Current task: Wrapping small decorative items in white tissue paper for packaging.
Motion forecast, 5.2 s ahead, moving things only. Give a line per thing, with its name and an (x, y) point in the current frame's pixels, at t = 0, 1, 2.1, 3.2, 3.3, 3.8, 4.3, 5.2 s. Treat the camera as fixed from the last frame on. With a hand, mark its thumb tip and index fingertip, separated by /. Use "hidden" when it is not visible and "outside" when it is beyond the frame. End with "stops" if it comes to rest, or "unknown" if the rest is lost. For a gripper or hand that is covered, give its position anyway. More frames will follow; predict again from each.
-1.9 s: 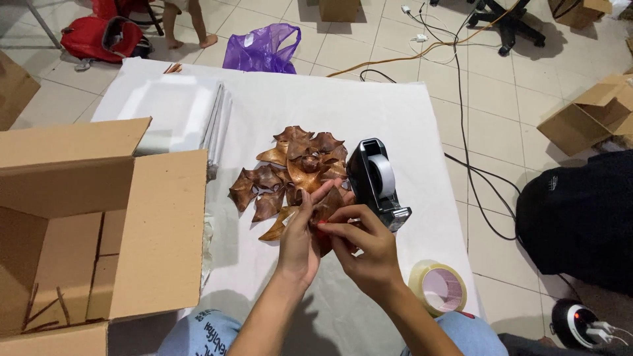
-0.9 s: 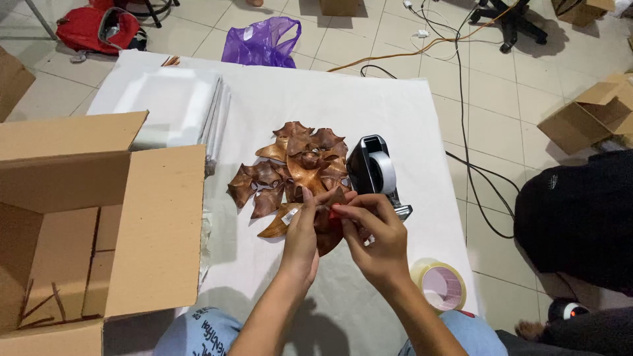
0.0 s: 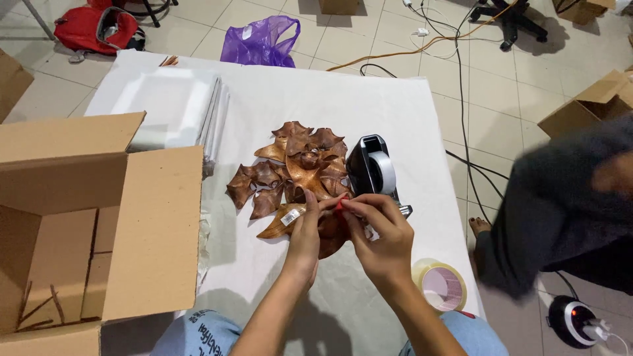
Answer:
small red multicolored ornament: (340, 206) (350, 226) (343, 228) (326, 235) (327, 234) (318, 239) (319, 238) (317, 242)
brown carved wooden figurine: (331, 229) (341, 236) (329, 209) (328, 211) (328, 211) (327, 207) (326, 209) (322, 212)
left hand: (307, 194)/(344, 196) (336, 204)/(344, 193) (322, 190)/(319, 192) (317, 201)/(340, 187) (318, 202)/(341, 188) (311, 201)/(332, 185) (303, 195)/(335, 186) (288, 194)/(333, 191)
right hand: (347, 209)/(343, 201) (333, 226)/(348, 194) (339, 220)/(339, 209) (341, 237)/(330, 227) (344, 235)/(332, 225) (326, 240)/(318, 219) (325, 234)/(319, 226) (316, 242)/(313, 236)

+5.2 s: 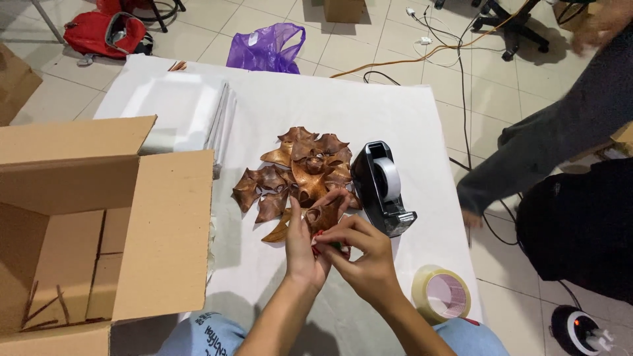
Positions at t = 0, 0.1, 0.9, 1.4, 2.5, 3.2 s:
small red multicolored ornament: (320, 244) (325, 242) (358, 202) (343, 223) (358, 214) hidden
brown carved wooden figurine: (325, 215) (325, 215) (335, 229) (326, 226) (272, 181) hidden
left hand: (292, 196)/(336, 194) (295, 195)/(339, 191) (329, 199)/(354, 193) (311, 196)/(344, 193) (244, 182)/(260, 167) outside/(106, 314)
right hand: (320, 243)/(317, 238) (321, 239)/(320, 234) (356, 206)/(355, 204) (337, 223)/(334, 219) (365, 208)/(370, 198) (329, 289)/(329, 280)

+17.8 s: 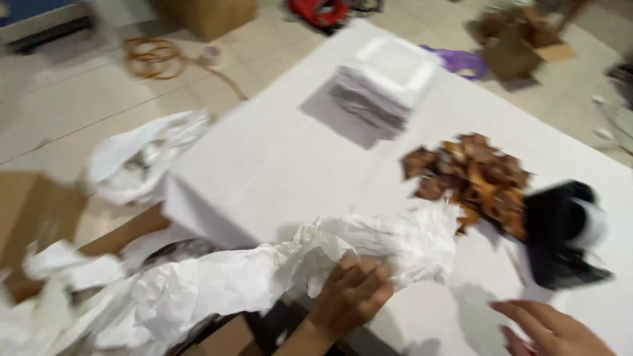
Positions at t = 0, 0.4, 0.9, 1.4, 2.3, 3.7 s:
long crumpled white tissue paper: (267, 272) (369, 266) (406, 267) (414, 266) (426, 282) (397, 271)
left hand: (384, 280)/(384, 288) (429, 307)/(426, 311) (435, 312)/(426, 315) (407, 296)/(410, 295) (387, 292)/(402, 272) (333, 223)/(341, 214)
right hand: (506, 331)/(494, 304) (466, 305)/(467, 278) (455, 295)/(457, 296) (482, 290)/(471, 297) (501, 300)/(497, 301) (459, 336)/(456, 338)

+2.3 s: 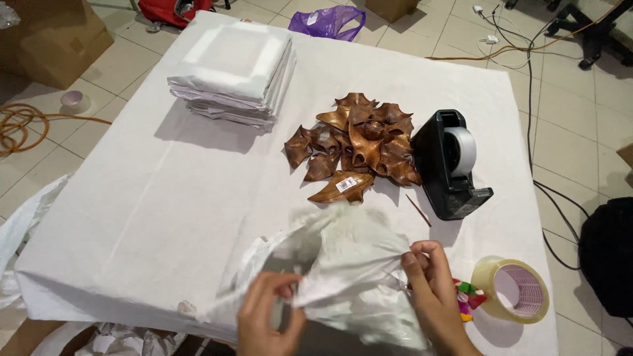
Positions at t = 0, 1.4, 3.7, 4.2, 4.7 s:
long crumpled white tissue paper: (331, 272) (298, 276) (118, 282) (127, 298) hidden
left hand: (291, 304)/(298, 278) (213, 258)/(224, 242) unknown
right hand: (407, 256)/(406, 256) (376, 311)/(374, 314) (272, 149)/(273, 137) (277, 172)/(277, 166) (276, 178)/(280, 157)

